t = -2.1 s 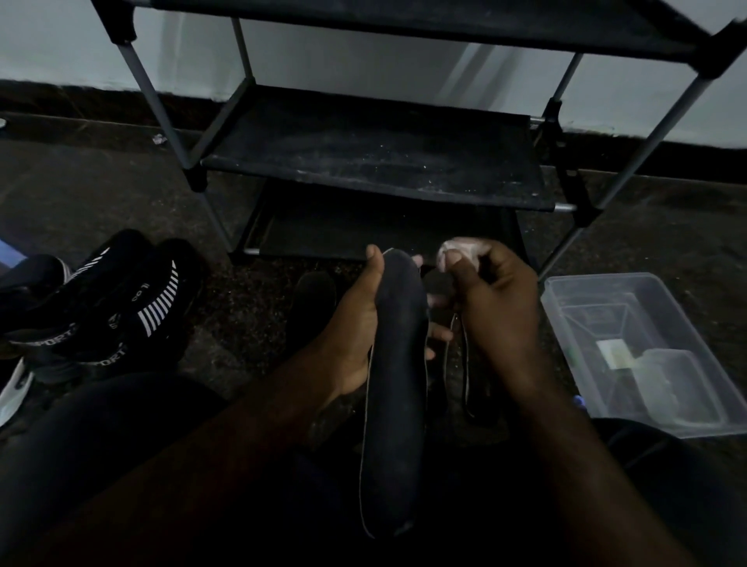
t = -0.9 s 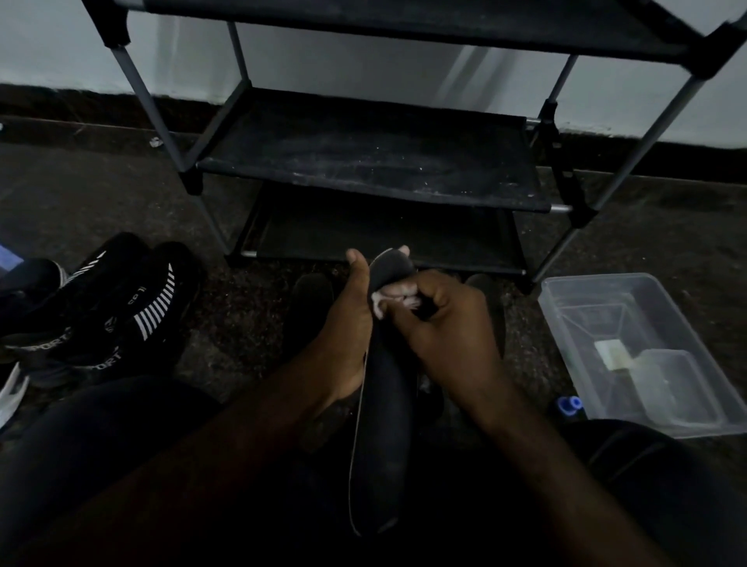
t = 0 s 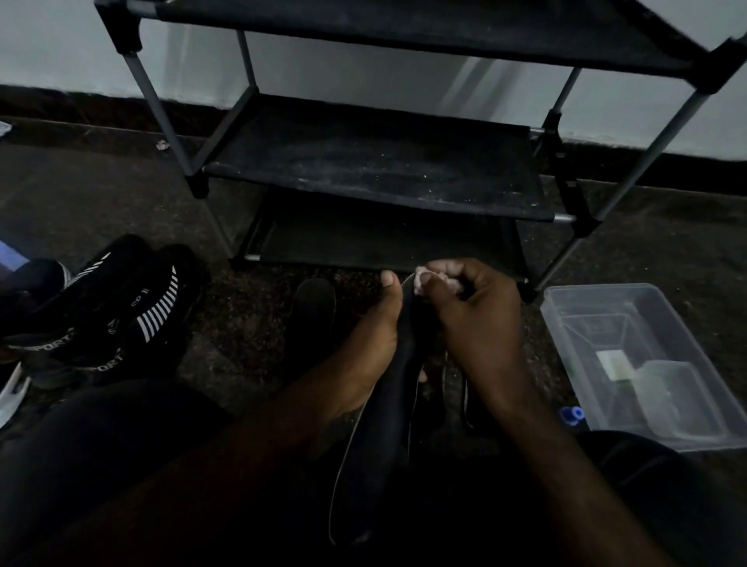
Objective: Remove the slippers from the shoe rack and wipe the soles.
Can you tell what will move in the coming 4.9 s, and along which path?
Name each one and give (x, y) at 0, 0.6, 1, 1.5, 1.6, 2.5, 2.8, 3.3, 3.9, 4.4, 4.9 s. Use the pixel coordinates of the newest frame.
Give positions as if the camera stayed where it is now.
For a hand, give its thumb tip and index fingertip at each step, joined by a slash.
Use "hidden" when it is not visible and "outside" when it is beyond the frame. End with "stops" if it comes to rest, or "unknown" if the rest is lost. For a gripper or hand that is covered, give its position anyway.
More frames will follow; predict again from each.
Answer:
dark gray insole: (383, 403) (391, 411) (392, 387) (390, 394) (390, 389) (404, 330) (378, 298) (413, 345) (400, 364) (371, 305) (403, 265)
crumpled white wipe: (428, 279) (413, 309) (407, 319) (416, 291) (408, 287) (412, 293) (392, 311) (436, 285) (398, 319) (364, 348) (398, 307)
left hand: (387, 271)/(458, 293) (392, 279)/(422, 304) (359, 276)/(377, 285) (396, 274)/(428, 289) (389, 272)/(434, 292) (403, 269)/(440, 298) (355, 246)/(416, 280) (410, 280)/(458, 322) (390, 275)/(447, 306) (336, 240)/(406, 284) (368, 254)/(436, 286)
right hand: (423, 273)/(423, 267) (409, 303)/(409, 304) (402, 315)/(403, 317) (417, 286)/(415, 279) (410, 285)/(407, 275) (415, 288)/(413, 280) (391, 306)/(389, 299) (438, 277)/(436, 273) (401, 293)/(393, 285) (363, 345)/(351, 339) (400, 303)/(396, 294)

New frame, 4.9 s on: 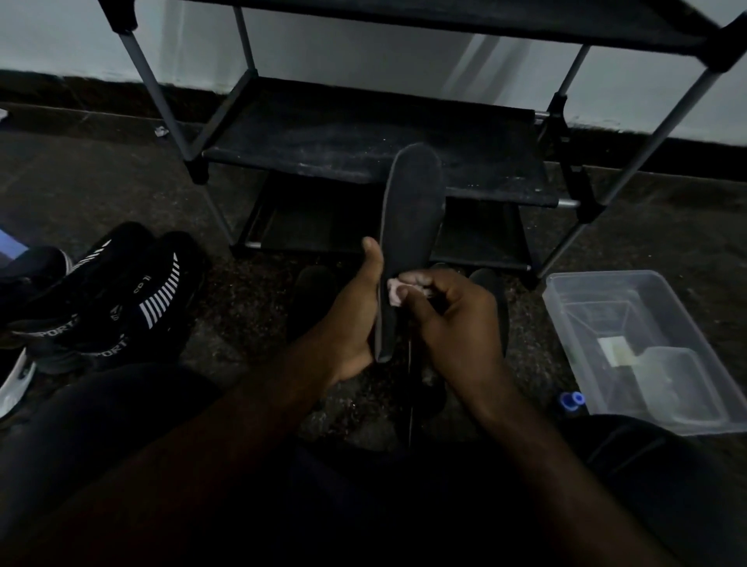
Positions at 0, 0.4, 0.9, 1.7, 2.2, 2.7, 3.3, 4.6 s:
dark gray insole: (406, 250) (380, 240) (376, 243) (386, 255) (374, 303) (362, 324) (358, 324) (347, 382)
black insole with pale edge: (427, 386) (427, 386) (427, 386) (427, 386) (427, 386) (427, 386) (426, 341) (415, 253)
crumpled white wipe: (400, 292) (370, 329) (369, 339) (376, 333) (463, 290) (467, 319) hidden (453, 271)
left hand: (371, 239)/(438, 271) (354, 228)/(417, 275) (352, 231)/(413, 278) (365, 249)/(413, 290) (362, 313)/(360, 309) (366, 327)/(347, 321) (392, 332)/(370, 318) (402, 247)/(397, 237)
right hand: (403, 288)/(399, 279) (366, 324)/(359, 317) (367, 327)/(358, 325) (371, 324)/(365, 323) (456, 292)/(453, 300) (472, 310)/(464, 320) (435, 335)/(445, 339) (445, 267)/(437, 284)

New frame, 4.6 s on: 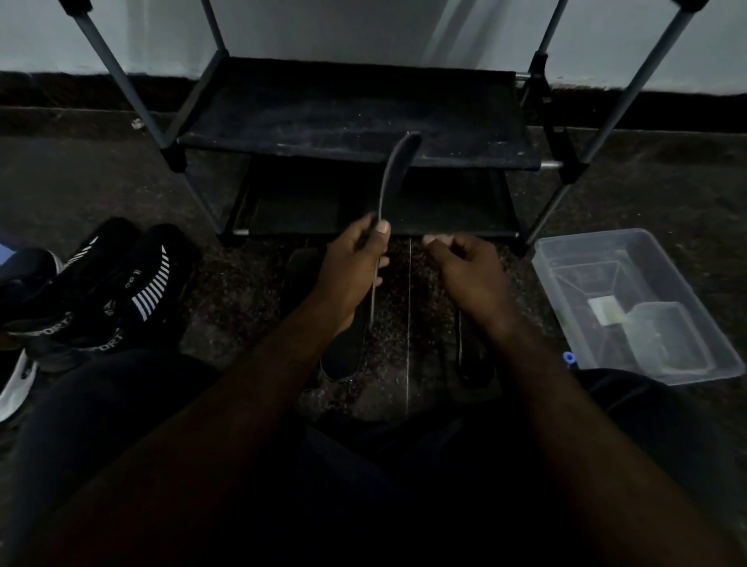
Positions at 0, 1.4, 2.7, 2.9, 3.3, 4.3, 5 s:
black insole with pale edge: (384, 216) (317, 193) (316, 205) (317, 205) (319, 209) (335, 212) (348, 216)
crumpled white wipe: (437, 241) (363, 290) (361, 292) (371, 283) (377, 279) (390, 270) (385, 278)
left hand: (384, 220)/(380, 212) (292, 192)/(355, 204) (312, 211)/(364, 219) (313, 214)/(368, 222) (328, 222)/(379, 231) (319, 201)/(391, 234) (321, 206)/(396, 233)
right hand: (429, 237)/(422, 255) (357, 293)/(350, 280) (354, 295)/(353, 285) (360, 288)/(359, 273) (367, 279)/(366, 273) (380, 264)/(378, 268) (372, 281)/(369, 283)

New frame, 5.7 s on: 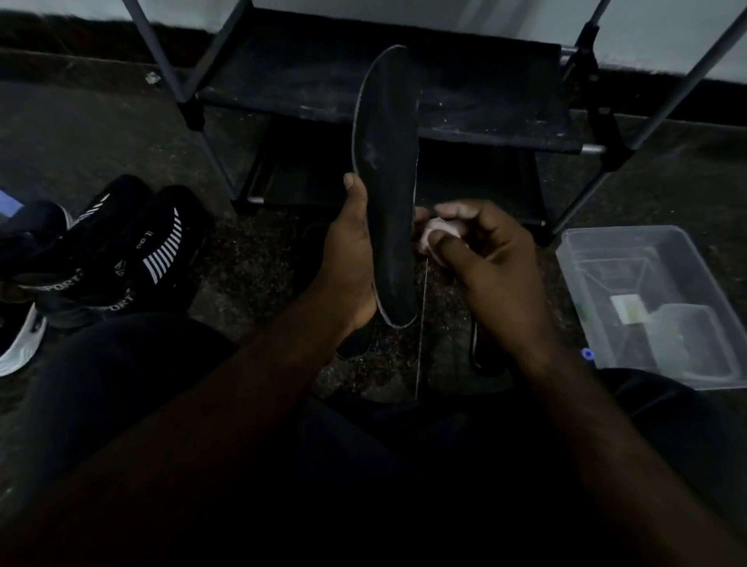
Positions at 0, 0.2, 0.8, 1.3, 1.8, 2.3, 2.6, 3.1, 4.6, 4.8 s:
black insole with pale edge: (389, 187) (382, 182) (361, 179) (376, 190) (380, 189) (389, 195) (383, 187) (378, 185) (388, 219) (423, 227)
crumpled white wipe: (439, 233) (395, 260) (374, 271) (381, 271) (386, 270) (389, 265) (388, 258) (391, 257) (392, 272) (429, 251)
left hand: (354, 176)/(426, 206) (347, 174)/(422, 215) (325, 168)/(397, 195) (339, 180)/(413, 210) (346, 179)/(418, 214) (354, 185)/(421, 219) (346, 181)/(415, 209) (340, 173)/(412, 200) (360, 204)/(421, 232) (393, 223)/(447, 241)
right hand: (435, 232)/(432, 219) (393, 269)/(385, 241) (379, 275)/(366, 253) (378, 278)/(373, 258) (384, 274)/(380, 260) (390, 271)/(385, 260) (393, 264)/(388, 251) (392, 263)/(392, 248) (397, 278)/(386, 268) (434, 253)/(430, 246)

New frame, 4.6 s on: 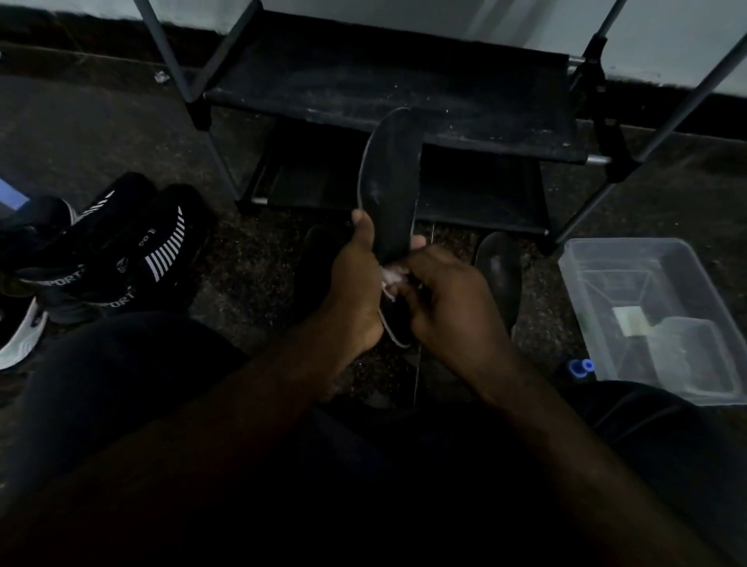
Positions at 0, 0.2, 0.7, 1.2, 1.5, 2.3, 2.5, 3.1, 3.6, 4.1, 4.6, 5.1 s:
black insole with pale edge: (391, 224) (425, 233) (394, 204) (393, 198) (427, 236) (412, 233) (437, 235) (413, 229) (412, 226) (412, 221) (416, 220) (424, 225)
crumpled white wipe: (393, 277) (431, 258) (401, 276) (396, 275) (425, 255) (408, 263) (428, 248) (401, 262) (403, 259) (406, 261) (413, 257) (427, 248)
left hand: (363, 209)/(423, 239) (396, 229)/(449, 248) (357, 200)/(419, 229) (356, 192)/(410, 220) (397, 235)/(457, 258) (384, 222)/(436, 251) (401, 234)/(459, 253) (370, 198)/(445, 239) (368, 197)/(445, 235) (372, 208)/(432, 235) (379, 208)/(431, 234) (391, 216)/(444, 237)
right hand: (398, 284)/(387, 273) (436, 260)/(432, 252) (398, 283)/(398, 277) (388, 287)/(383, 279) (418, 262)/(415, 251) (401, 272)/(393, 261) (421, 252)/(419, 243) (394, 264)/(391, 258) (394, 265)/(390, 259) (398, 268)/(395, 264) (410, 260)/(407, 258) (428, 245)/(429, 248)

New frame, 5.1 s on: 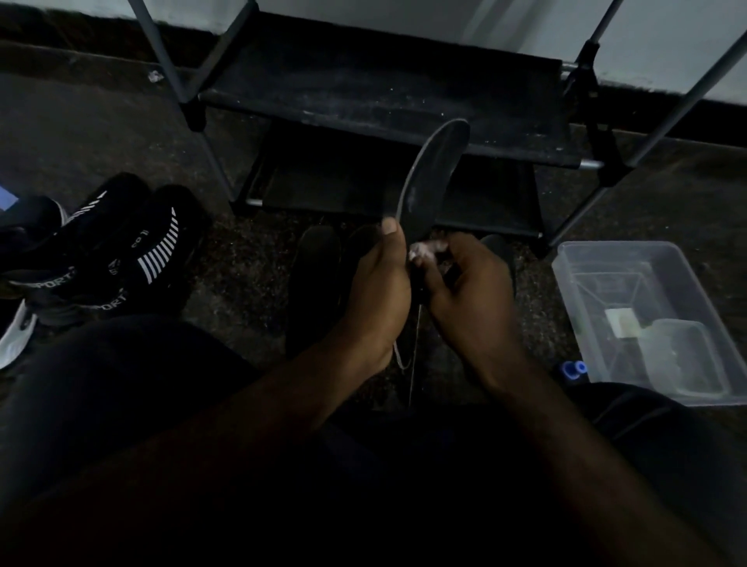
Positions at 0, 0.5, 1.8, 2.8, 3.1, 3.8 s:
black insole with pale edge: (419, 228) (404, 229) (409, 233) (406, 223) (410, 221) (405, 216)
crumpled white wipe: (423, 251) (406, 269) (409, 263) (400, 265) (448, 231) (414, 259)
left hand: (386, 220)/(439, 241) (372, 216)/(432, 243) (381, 219)/(428, 243) (373, 214)/(425, 239) (380, 213)/(420, 230) (373, 205)/(436, 232)
right hand: (423, 249)/(424, 252) (397, 270)/(395, 271) (405, 266)/(403, 264) (398, 268)/(397, 267) (447, 235)/(445, 235) (411, 258)/(414, 254)

